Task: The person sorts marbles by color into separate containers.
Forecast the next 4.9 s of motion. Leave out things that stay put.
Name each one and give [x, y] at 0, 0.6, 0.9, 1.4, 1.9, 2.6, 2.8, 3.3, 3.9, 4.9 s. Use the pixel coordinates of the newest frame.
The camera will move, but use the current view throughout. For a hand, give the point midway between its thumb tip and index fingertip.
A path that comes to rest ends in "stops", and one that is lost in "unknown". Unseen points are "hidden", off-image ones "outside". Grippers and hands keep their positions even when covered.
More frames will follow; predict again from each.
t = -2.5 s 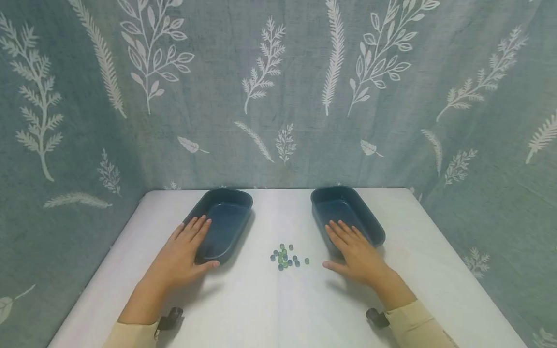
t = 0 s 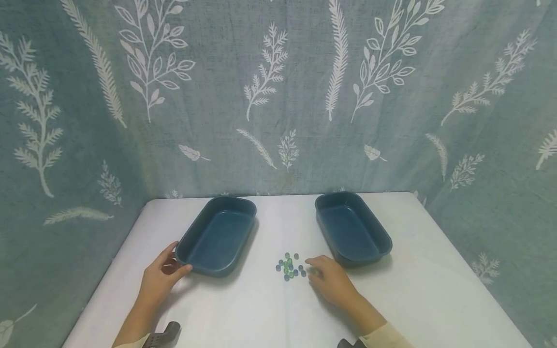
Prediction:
green glass marble: [312, 270] [312, 267] [310, 265] [299, 254] [288, 240] [267, 227] [260, 225] [252, 224] [248, 223] [234, 241]
right hand: [301, 266] [303, 266] [301, 264] [291, 255] [280, 239] [259, 225] [253, 222] [245, 221] [243, 219] [242, 218]

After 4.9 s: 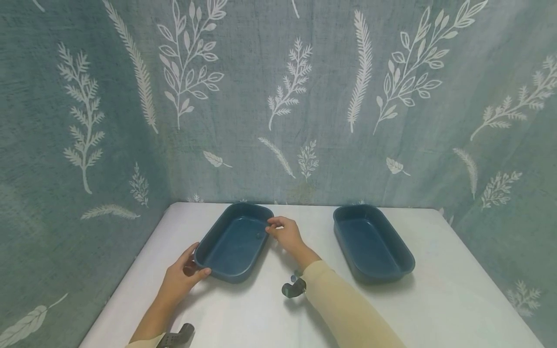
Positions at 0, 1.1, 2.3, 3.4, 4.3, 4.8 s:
green glass marble: [313, 266] [313, 266] [313, 266] [312, 264] [310, 258] [305, 253]
right hand: [260, 224] [283, 231] [306, 250] [302, 263] [302, 256] [297, 252]

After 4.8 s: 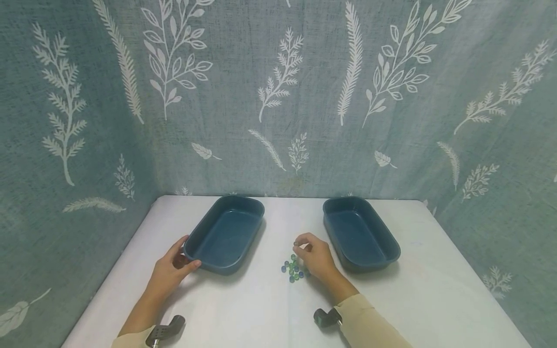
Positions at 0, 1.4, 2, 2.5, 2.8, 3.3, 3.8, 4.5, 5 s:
green glass marble: [296, 245] [277, 229] [271, 220] [265, 215] [263, 213] [259, 213] [247, 225] hidden hidden
right hand: [287, 244] [269, 227] [263, 217] [258, 213] [256, 212] [251, 212] [252, 213] [260, 215] [269, 219]

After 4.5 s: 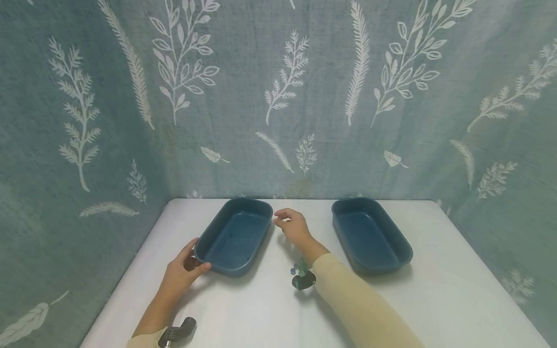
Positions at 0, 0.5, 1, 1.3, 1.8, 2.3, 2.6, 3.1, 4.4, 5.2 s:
green glass marble: hidden hidden [302, 259] [302, 259] [302, 259] [302, 259] [303, 257] [303, 256] [302, 251] [299, 240]
right hand: [268, 216] [277, 221] [289, 229] [294, 235] [297, 244] [294, 251] [294, 253] [294, 252] [295, 246] [292, 236]

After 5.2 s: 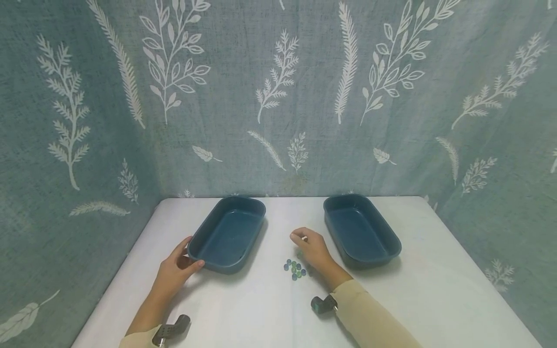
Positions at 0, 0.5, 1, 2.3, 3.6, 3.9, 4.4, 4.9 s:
green glass marble: [292, 237] [284, 231] [277, 227] [266, 212] [260, 208] [260, 208] [261, 209] [225, 219]
right hand: [284, 233] [277, 228] [271, 225] [259, 211] [254, 209] [253, 209] [254, 210] [263, 212]

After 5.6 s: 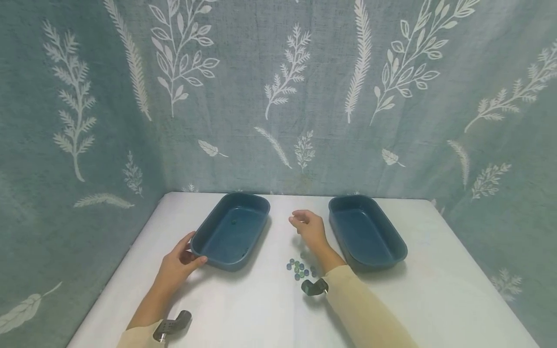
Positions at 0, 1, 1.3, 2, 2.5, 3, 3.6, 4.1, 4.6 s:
green glass marble: [303, 255] [303, 255] [303, 255] [303, 255] [303, 254] [302, 253] [303, 251] [301, 247] [296, 243]
right hand: [284, 215] [295, 235] [298, 238] [296, 249] [294, 253] [294, 253] [294, 249] [293, 246] [287, 242]

